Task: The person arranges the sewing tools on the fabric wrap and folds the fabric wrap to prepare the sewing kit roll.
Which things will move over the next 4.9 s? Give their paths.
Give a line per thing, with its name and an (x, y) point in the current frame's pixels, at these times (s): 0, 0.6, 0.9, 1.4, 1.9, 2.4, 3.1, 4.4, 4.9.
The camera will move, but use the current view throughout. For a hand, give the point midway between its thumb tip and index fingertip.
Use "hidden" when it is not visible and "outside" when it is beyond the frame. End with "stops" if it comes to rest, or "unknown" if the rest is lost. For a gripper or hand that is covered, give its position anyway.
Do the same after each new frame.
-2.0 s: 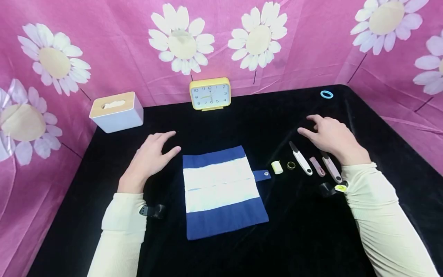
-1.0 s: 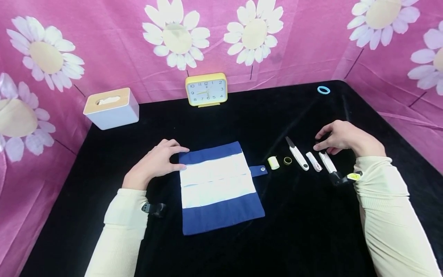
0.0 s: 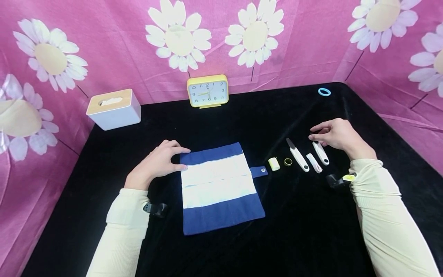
white thread snips with black tip: (319, 151) (320, 151) (319, 153) (284, 145) (244, 148) (241, 152) stops
left hand: (191, 161) (191, 160) (191, 160) (190, 160) (191, 160) (191, 160) (190, 160) (207, 158) (245, 176)
right hand: (317, 134) (319, 140) (318, 140) (283, 132) (244, 133) (240, 140) (240, 143) stops

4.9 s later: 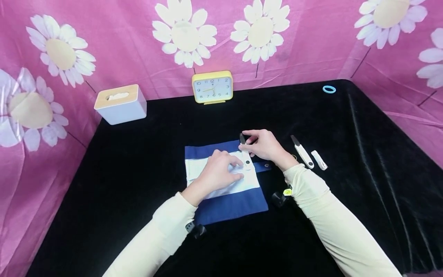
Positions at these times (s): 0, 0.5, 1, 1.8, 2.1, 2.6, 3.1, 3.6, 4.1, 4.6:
white thread snips with black tip: (245, 150) (246, 150) (245, 150) (246, 153) (246, 156) (247, 160) (248, 166) (249, 170) (250, 173) (250, 175)
left hand: (248, 172) (251, 170) (251, 170) (251, 169) (249, 169) (244, 170) (233, 166) stops
right hand: (246, 140) (245, 139) (245, 139) (246, 143) (245, 146) (247, 149) (248, 153) (250, 156) (251, 160) (251, 147)

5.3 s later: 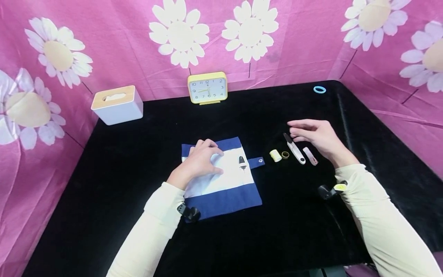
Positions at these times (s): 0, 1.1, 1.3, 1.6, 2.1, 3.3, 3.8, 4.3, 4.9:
small white needle case: (310, 156) (310, 156) (312, 157) (312, 155) (302, 141) (230, 156) (230, 158) stops
right hand: (295, 127) (313, 147) (313, 147) (313, 146) (307, 131) (233, 147) (233, 151) (234, 155) (234, 156)

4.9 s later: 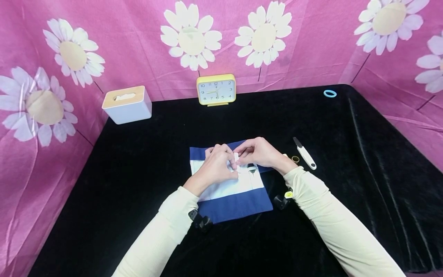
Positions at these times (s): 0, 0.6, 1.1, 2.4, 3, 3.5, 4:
small white needle case: (237, 162) (238, 163) (237, 163) (237, 165) (237, 167) (238, 173) (239, 176)
right hand: (241, 159) (242, 160) (242, 161) (241, 161) (240, 161) (240, 165) (240, 168)

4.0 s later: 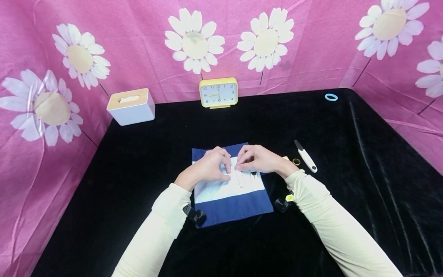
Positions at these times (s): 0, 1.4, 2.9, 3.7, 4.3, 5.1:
white thread snips with black tip: (305, 156) (305, 156) (301, 147) (257, 151) (227, 154) (229, 155)
left hand: (234, 178) (227, 177) (217, 180) (216, 179) (218, 179) (231, 177)
right hand: (241, 170) (308, 138) (301, 132) (258, 135) (231, 138) (232, 141)

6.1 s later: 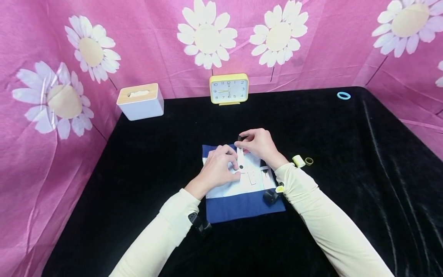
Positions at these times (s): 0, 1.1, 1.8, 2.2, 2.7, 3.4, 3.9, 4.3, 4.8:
white thread snips with black tip: (240, 155) (241, 167) (241, 177) stops
left hand: (242, 175) (233, 174) (231, 176) stops
right hand: (242, 140) (243, 154) (242, 162) (242, 162) (243, 165) (288, 132) (314, 154) (317, 161) (311, 155)

